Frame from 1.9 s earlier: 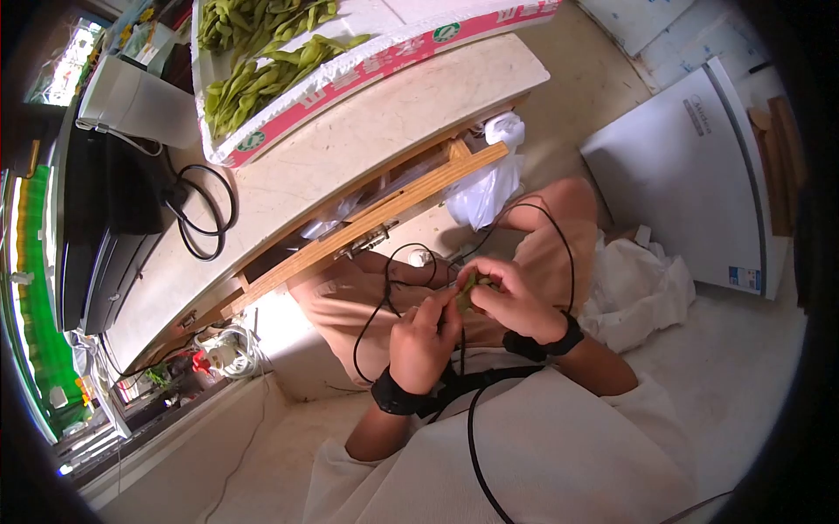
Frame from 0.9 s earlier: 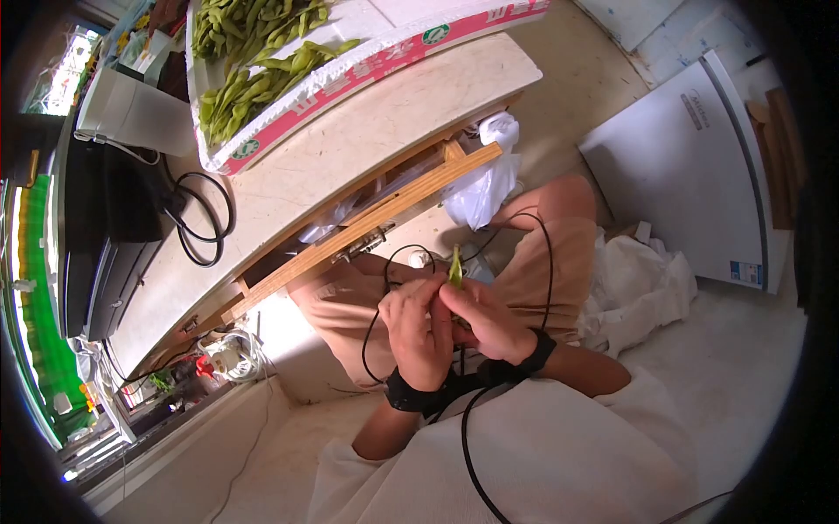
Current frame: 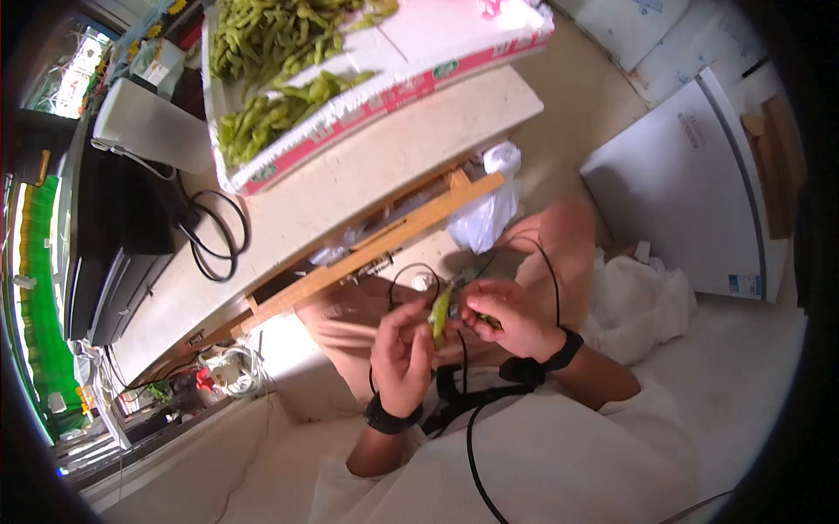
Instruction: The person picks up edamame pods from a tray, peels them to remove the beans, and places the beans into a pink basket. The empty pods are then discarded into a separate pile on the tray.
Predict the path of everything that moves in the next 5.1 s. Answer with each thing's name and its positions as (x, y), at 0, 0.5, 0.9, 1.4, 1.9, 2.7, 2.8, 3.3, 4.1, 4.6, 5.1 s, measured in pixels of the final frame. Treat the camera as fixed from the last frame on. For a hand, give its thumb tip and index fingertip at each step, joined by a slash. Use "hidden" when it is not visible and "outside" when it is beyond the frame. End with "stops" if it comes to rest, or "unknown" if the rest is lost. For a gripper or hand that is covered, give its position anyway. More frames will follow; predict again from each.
long green edamame pod: (440, 314) (418, 269) (286, 88) hidden hidden hidden hidden hidden hidden hidden hidden
handful of shelled green beans: (486, 320) (483, 208) (461, 55) outside outside hidden hidden hidden hidden hidden hidden
left hand: (425, 329)/(417, 302) (398, 342)/(405, 306) (389, 339)/(396, 318) (385, 336)/(392, 315) (378, 333)/(385, 313) (384, 334)/(390, 315) (378, 337)/(385, 318) (369, 339)/(375, 320) (403, 340)/(409, 319) (375, 346)/(381, 327) (377, 350)/(386, 334)
right hand: (471, 299)/(464, 310) (437, 226)/(434, 227) (283, 48)/(301, 58) outside outside (250, 53)/(252, 53) (255, 69)/(259, 64) (246, 62)/(257, 48) (337, 70)/(346, 54) (319, 50)/(306, 54) (310, 20)/(314, 12)

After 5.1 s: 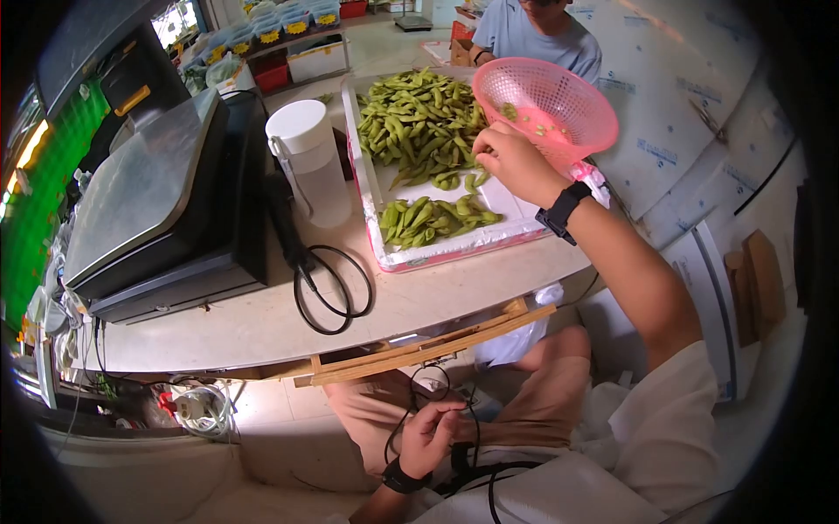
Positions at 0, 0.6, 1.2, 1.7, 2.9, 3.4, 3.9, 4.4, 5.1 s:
short green edamame pod: hidden (509, 403) (521, 393) (519, 396) (522, 406) (512, 404) (536, 373) hidden hidden
left hand: (454, 417)/(461, 406) (493, 415)/(490, 396) (517, 405)/(511, 402) (515, 408)/(507, 405) (510, 415)/(514, 408) (503, 412)/(504, 405) (498, 406)/(503, 395) (476, 412)/(484, 403) (464, 415)/(472, 406)
right hand: (481, 159)/(483, 154) (522, 408)/(517, 396) (531, 400)/(522, 400) (526, 402)/(524, 405) (521, 418)/(520, 402) (534, 386)/(521, 388) (553, 357)/(547, 360) (512, 206)/(511, 213) (505, 167)/(504, 169)

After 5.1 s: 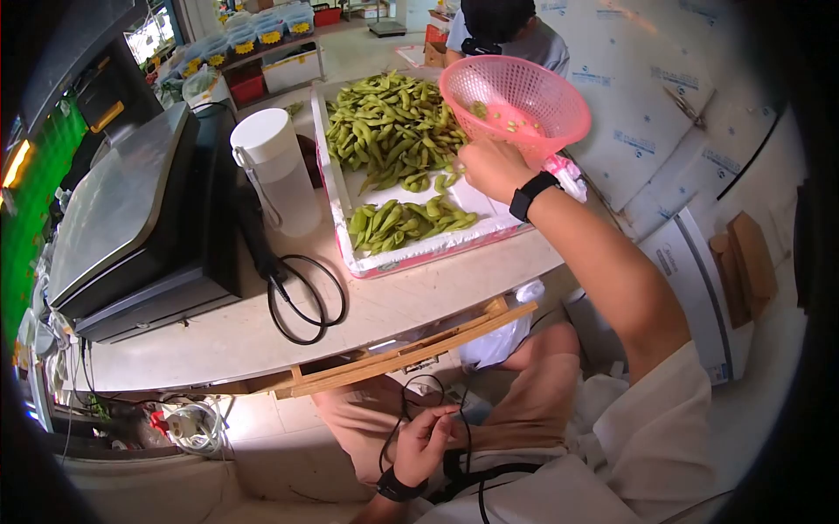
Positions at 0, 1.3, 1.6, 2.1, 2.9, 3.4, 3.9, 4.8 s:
short green edamame pod: (460, 166) (488, 396) (486, 395) (491, 400) (488, 400) (489, 399) (490, 400) (486, 406)
left hand: (449, 419)/(457, 409) (487, 405)/(483, 396) (485, 406)/(482, 396) (488, 409)/(488, 403) (487, 410)/(485, 404) (490, 407)/(484, 400) (482, 407)/(483, 401) (477, 406)/(479, 400)
right hand: (476, 165)/(475, 167) (498, 399)/(494, 394) (498, 399)/(490, 394) (497, 400)/(492, 396) (498, 400)/(496, 401) (496, 398)/(499, 397) (491, 404)/(494, 401) (503, 397)/(497, 395)

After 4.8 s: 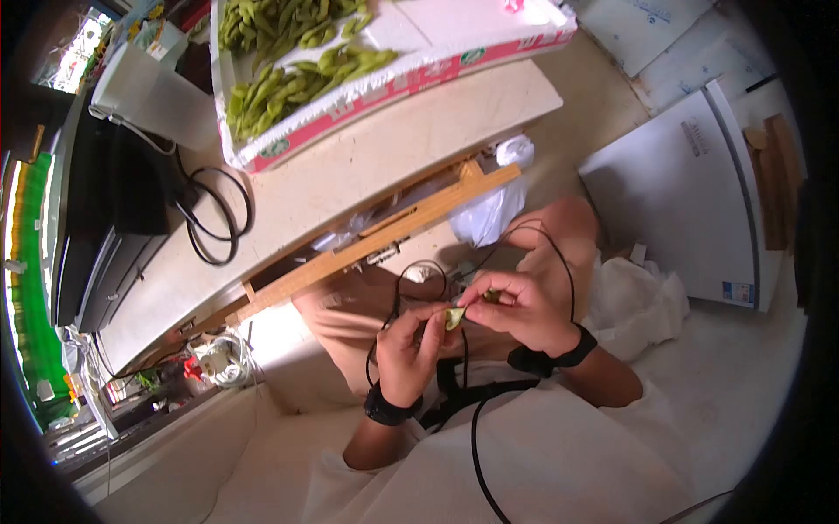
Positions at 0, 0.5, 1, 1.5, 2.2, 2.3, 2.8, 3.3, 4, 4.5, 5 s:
short green edamame pod: (454, 317) (401, 69) hidden hidden hidden hidden hidden hidden hidden hidden hidden
short green edamame pod: hidden (359, 21) (359, 21) (351, 15) (424, 305) (433, 302) (461, 295) (466, 299) (468, 299) (462, 298) (459, 312)
handful of shelled green beans: (492, 296) (463, 36) hidden hidden (467, 299) (477, 300) (506, 298) (504, 298) (502, 297) hidden hidden
left hand: (441, 317)/(445, 308) (403, 325)/(418, 310) (395, 335)/(408, 323) (399, 340)/(408, 320) (421, 326)/(408, 301) (428, 323)/(420, 303) (452, 316)/(454, 301) (452, 316)/(459, 306) (459, 320)/(463, 306) (441, 303)/(454, 299) (440, 315)/(452, 305)
right hand: (470, 309)/(463, 304) (422, 58)/(435, 55) (379, 7)/(372, 4) (375, 9)/(377, 10) (431, 314)/(429, 310) (441, 312)/(437, 305) (474, 310)/(469, 309) (473, 314)/(473, 313) (473, 310)/(480, 306) (475, 299)/(471, 298) (470, 318)/(465, 297)

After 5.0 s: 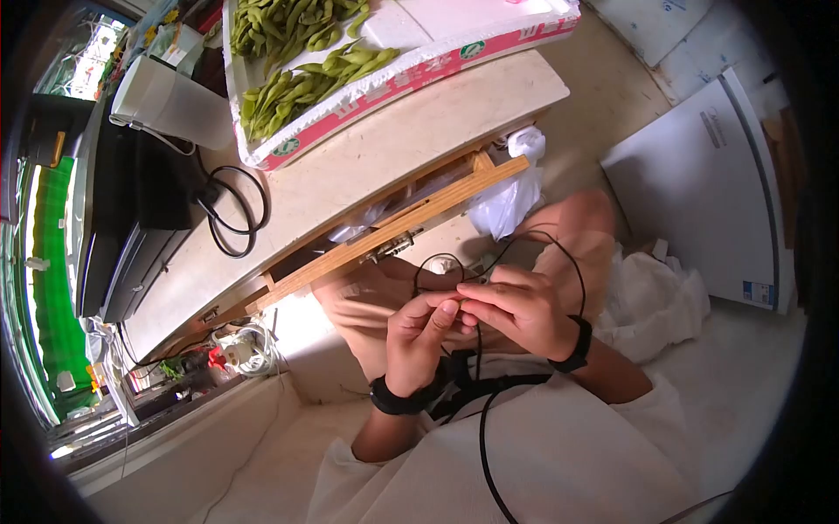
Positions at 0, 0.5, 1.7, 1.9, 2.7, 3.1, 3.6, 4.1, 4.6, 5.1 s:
short green edamame pod: (466, 303) (463, 316) (448, 302) (447, 301) (365, 129) hidden hidden hidden hidden hidden
short green edamame pod: hidden hidden hidden hidden hidden hidden hidden hidden (376, 253) (464, 302)
handful of shelled green beans: hidden hidden (502, 277) (503, 286) (453, 73) (392, 16) (399, 68) (409, 140) (419, 231) (523, 298)
left hand: (446, 305)/(459, 296) (451, 300)/(454, 285) (430, 298)/(424, 289) (426, 300)/(419, 288) (385, 310)/(392, 299) (393, 312)/(400, 299) (378, 312)/(385, 301) (377, 315)/(385, 303) (384, 330)/(382, 308) (464, 313)/(454, 300)
right hand: (475, 309)/(469, 287) (477, 321)/(467, 302) (490, 273)/(485, 285) (468, 298)/(469, 288) (412, 103)/(409, 94) (355, 42)/(365, 44) (327, 29)/(331, 25) (330, 26)/(334, 28) (380, 268)/(389, 254) (485, 310)/(486, 297)

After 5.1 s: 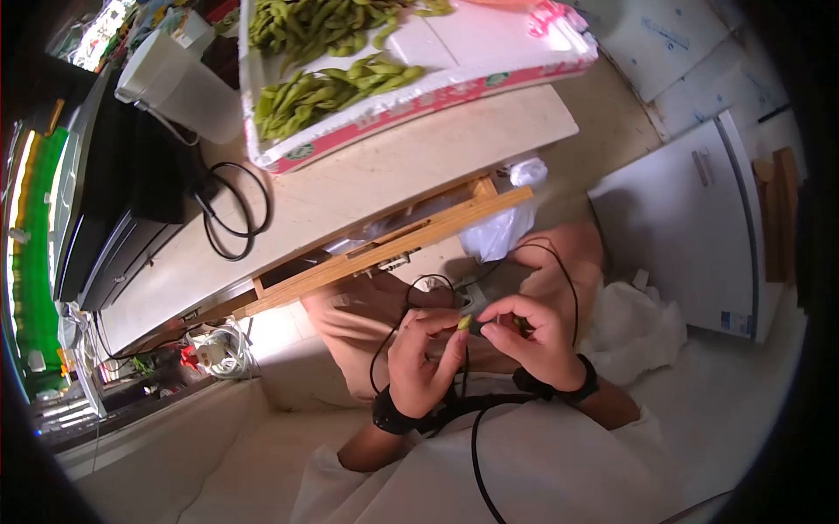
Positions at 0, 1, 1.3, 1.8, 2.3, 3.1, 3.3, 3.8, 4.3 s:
short green edamame pod: (464, 324) (480, 341) (475, 326) (460, 319) (469, 331) (461, 329) (452, 227) hidden hidden
handful of shelled green beans: (522, 322) (516, 327) (515, 324) (514, 318) (509, 314) (500, 307) (519, 201) hidden hidden
left hand: (463, 334)/(455, 321) (477, 356)/(466, 346) (470, 336)/(465, 322) (457, 326)/(447, 310) (460, 342)/(450, 334) (446, 336)/(437, 317) (424, 335)/(423, 313) (399, 337)/(401, 320) (380, 333)/(383, 320)
right hand: (485, 332)/(486, 320) (487, 339)/(489, 335) (482, 327)/(486, 325) (483, 322)/(480, 311) (476, 341)/(472, 319) (468, 321)/(464, 316) (466, 208)/(465, 214) (350, 52)/(361, 53) outside

